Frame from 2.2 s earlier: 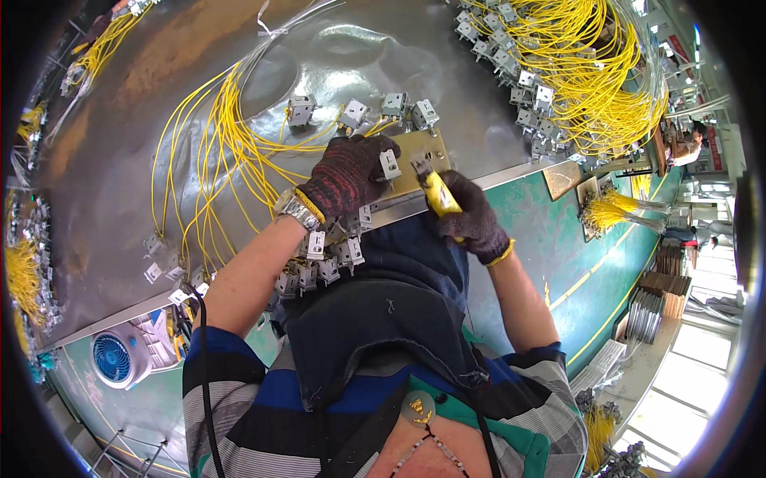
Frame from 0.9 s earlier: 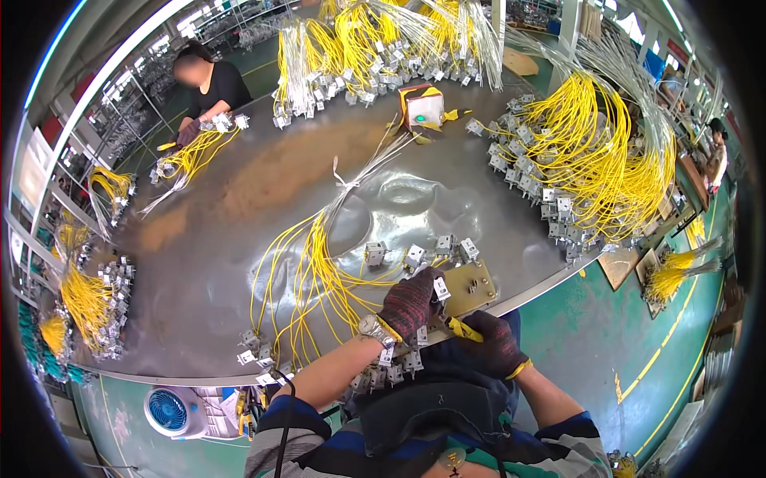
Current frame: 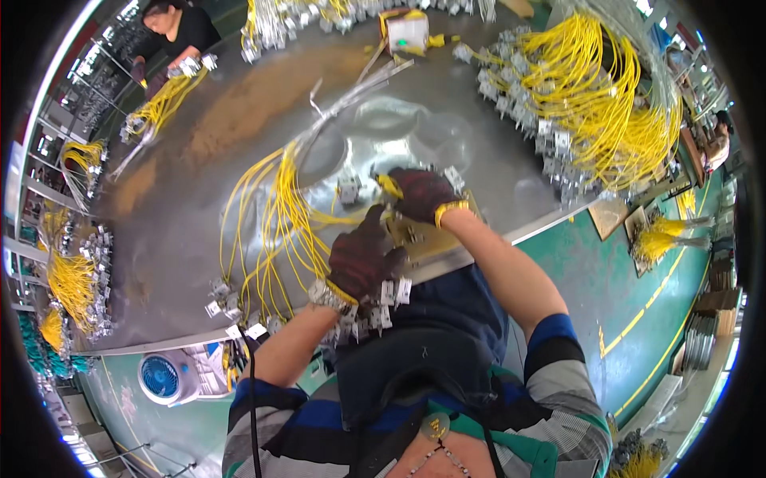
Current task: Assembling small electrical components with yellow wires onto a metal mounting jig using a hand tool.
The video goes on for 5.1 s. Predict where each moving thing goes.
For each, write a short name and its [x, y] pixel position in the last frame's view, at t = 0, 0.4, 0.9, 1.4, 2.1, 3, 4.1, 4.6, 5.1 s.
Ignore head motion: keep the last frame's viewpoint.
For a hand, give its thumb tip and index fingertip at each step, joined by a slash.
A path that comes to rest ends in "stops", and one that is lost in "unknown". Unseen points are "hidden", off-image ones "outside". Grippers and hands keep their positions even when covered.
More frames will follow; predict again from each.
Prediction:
yellow-handled hand tool: [389, 185] [408, 189] [431, 220] [454, 228] [457, 245] [457, 237] [452, 279] [454, 254] [432, 203]
left hand: [403, 254]/[383, 209] [399, 245]/[377, 199] [417, 265]/[408, 226] [439, 251]/[428, 218] [439, 253]/[433, 223] [438, 253]/[430, 220] [419, 233]/[415, 206] [414, 237]/[410, 209] [420, 267]/[408, 248]
right hand: [393, 200]/[395, 182] [401, 213]/[405, 180] [423, 235]/[426, 212] [439, 244]/[444, 228] [467, 260]/[455, 230] [459, 254]/[458, 227] [455, 276]/[438, 275] [455, 263]/[456, 246] [421, 215]/[422, 191]

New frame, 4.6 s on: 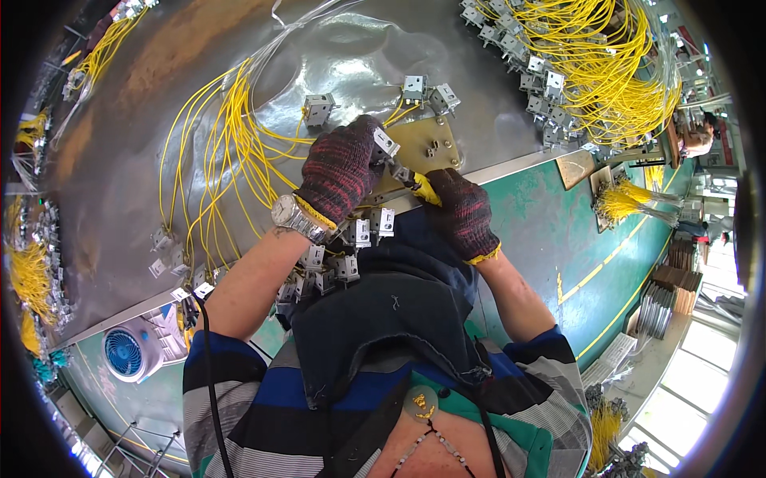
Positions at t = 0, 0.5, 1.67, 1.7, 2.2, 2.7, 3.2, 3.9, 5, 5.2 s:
yellow-handled hand tool: [423, 188] [401, 128] [397, 117] [396, 120] [409, 159] [402, 162] [436, 174] [437, 183] [427, 170] [439, 170]
left hand: [377, 166]/[373, 134] [385, 202]/[369, 179] [362, 182]/[357, 119] [362, 182]/[358, 122] [374, 194]/[381, 142] [380, 190]/[382, 147] [404, 186]/[395, 151] [403, 183]/[395, 151] [405, 179]/[393, 144] [404, 186]/[395, 143]
right hand: [423, 198]/[426, 179] [387, 141]/[389, 113] [376, 138]/[383, 100] [377, 142]/[385, 105] [383, 171]/[401, 146] [381, 181]/[397, 146] [431, 182]/[424, 153] [448, 202]/[439, 167] [438, 187]/[431, 157] [441, 189]/[441, 155]

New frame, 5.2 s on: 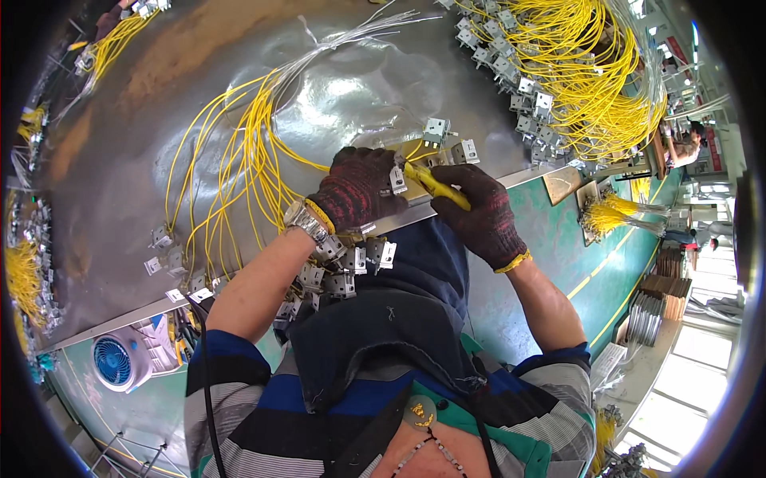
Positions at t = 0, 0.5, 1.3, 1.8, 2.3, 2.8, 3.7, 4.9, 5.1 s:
yellow-handled hand tool: [434, 186] [431, 225] [417, 223] [432, 216] [439, 157] [439, 160] [427, 137] [384, 173] [387, 173]
bundle of yellow wires with metal components: [255, 129] [255, 129] [255, 129] [255, 129] [248, 136] [241, 134] [215, 105] stops
left hand: [400, 201]/[391, 161] [388, 185]/[392, 152] [381, 183]/[392, 147] [384, 192]/[387, 152] [351, 207]/[348, 192] [338, 184]/[328, 138] [215, 114]/[203, 86] [378, 196]/[380, 158] [379, 196]/[372, 156]
right hand: [437, 204]/[437, 173] [443, 233]/[416, 217] [411, 244]/[406, 229] [428, 224]/[430, 202] [423, 176]/[436, 151] [417, 184]/[433, 155] [403, 170]/[422, 141] [380, 191]/[381, 155] [378, 196]/[380, 153]

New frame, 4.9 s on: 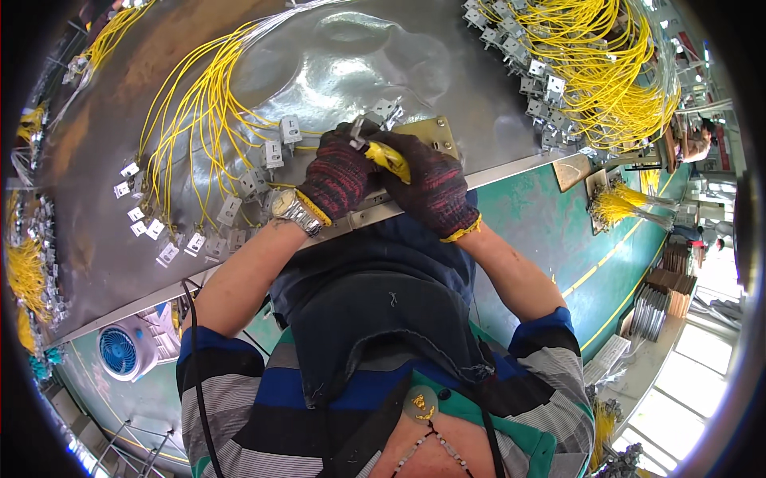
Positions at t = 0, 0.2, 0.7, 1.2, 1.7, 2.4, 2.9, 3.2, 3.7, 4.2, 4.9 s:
yellow-handled hand tool: [385, 157] [388, 157] [443, 161] [430, 175] [436, 181] [437, 176] [428, 227] [416, 229] [425, 215] [417, 148] [407, 136]
left hand: [380, 180]/[382, 141] [381, 181]/[373, 139] [405, 189]/[392, 152] [407, 189]/[393, 151] [408, 191]/[395, 156] [405, 189]/[395, 147] [385, 180]/[392, 147] [392, 184]/[394, 144] [392, 168]/[397, 134] [379, 218]/[372, 185] [379, 204]/[366, 136]
right hand: [381, 176]/[381, 138] [379, 181]/[380, 136] [451, 180]/[446, 152] [437, 191]/[431, 162] [443, 200]/[437, 168] [437, 196]/[438, 160] [441, 229]/[408, 220] [428, 221]/[398, 216] [431, 212]/[404, 211] [397, 160]/[404, 153] [386, 156]/[395, 141]

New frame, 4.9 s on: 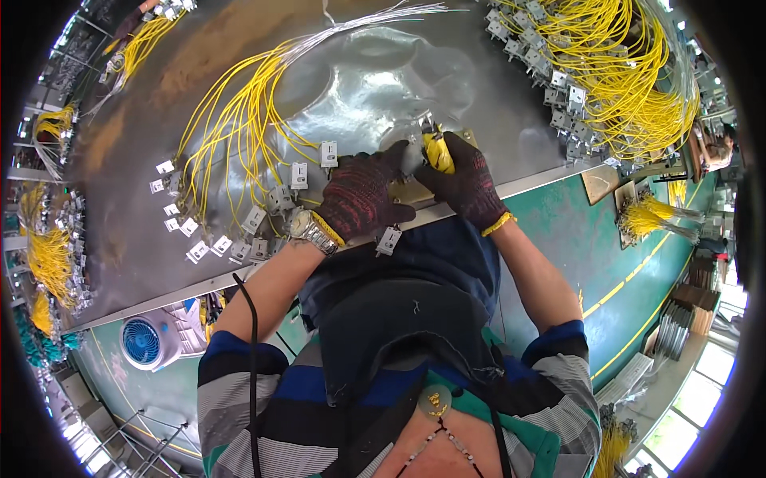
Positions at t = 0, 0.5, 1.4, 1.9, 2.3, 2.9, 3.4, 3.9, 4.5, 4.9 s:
yellow-handled hand tool: [436, 148] [430, 159] [468, 180] [460, 189] [458, 184] [457, 182] [465, 172] [452, 229] [452, 219] [469, 228]
left hand: [408, 214]/[397, 147] [409, 207]/[405, 153] [434, 195]/[426, 160] [430, 196]/[425, 165] [430, 193]/[425, 162] [434, 192]/[425, 161] [427, 198]/[422, 159] [414, 180]/[423, 150] [412, 178]/[417, 147] [413, 199]/[418, 151]
right hand: [415, 168]/[424, 153] [417, 177]/[428, 155] [475, 181]/[459, 168] [471, 207]/[460, 174] [467, 200]/[458, 169] [466, 196]/[460, 170] [464, 205]/[466, 167] [465, 227]/[433, 226] [455, 236]/[451, 219] [465, 244]/[460, 224]

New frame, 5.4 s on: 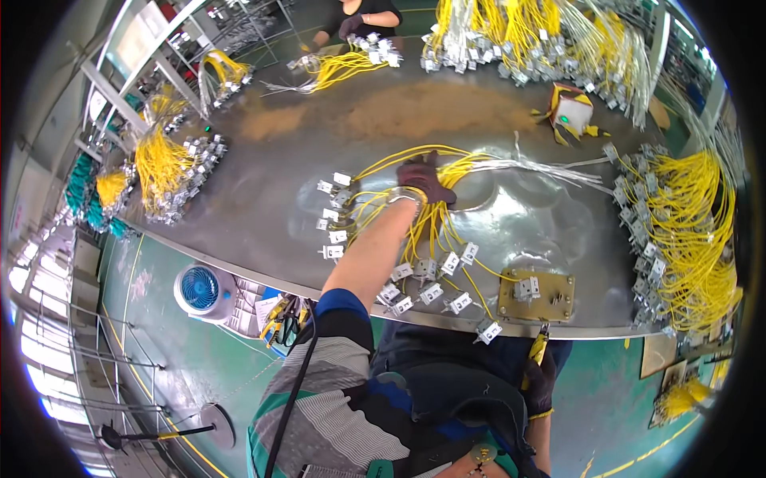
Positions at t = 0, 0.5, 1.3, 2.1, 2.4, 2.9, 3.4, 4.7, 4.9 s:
yellow-handled hand tool: [539, 348] [538, 342] [527, 317] [695, 284] [705, 279] [677, 305] [671, 264] [658, 198] [627, 190]
bundle of yellow wires with metal components: [427, 195] [434, 182] [153, 175] hidden hidden hidden hidden hidden hidden
bundle of yellow wires with metal components: hidden hidden hidden hidden [701, 250] [682, 223] [661, 208] [559, 171] [569, 185]
left hand: [449, 200]/[433, 150] [475, 180]/[469, 155] [183, 156]/[143, 155] [529, 271]/[546, 227] [558, 279]/[576, 234] [670, 270]/[678, 210] [667, 224]/[673, 211] [574, 185]/[578, 161] [586, 207]/[590, 189]
right hand: [530, 362]/[530, 347] [528, 357]/[529, 348] [518, 333]/[521, 323] [685, 277]/[698, 273] [693, 270]/[695, 269] [660, 291]/[667, 285] [655, 254]/[667, 237] [639, 198]/[653, 178] [607, 193]/[608, 162]

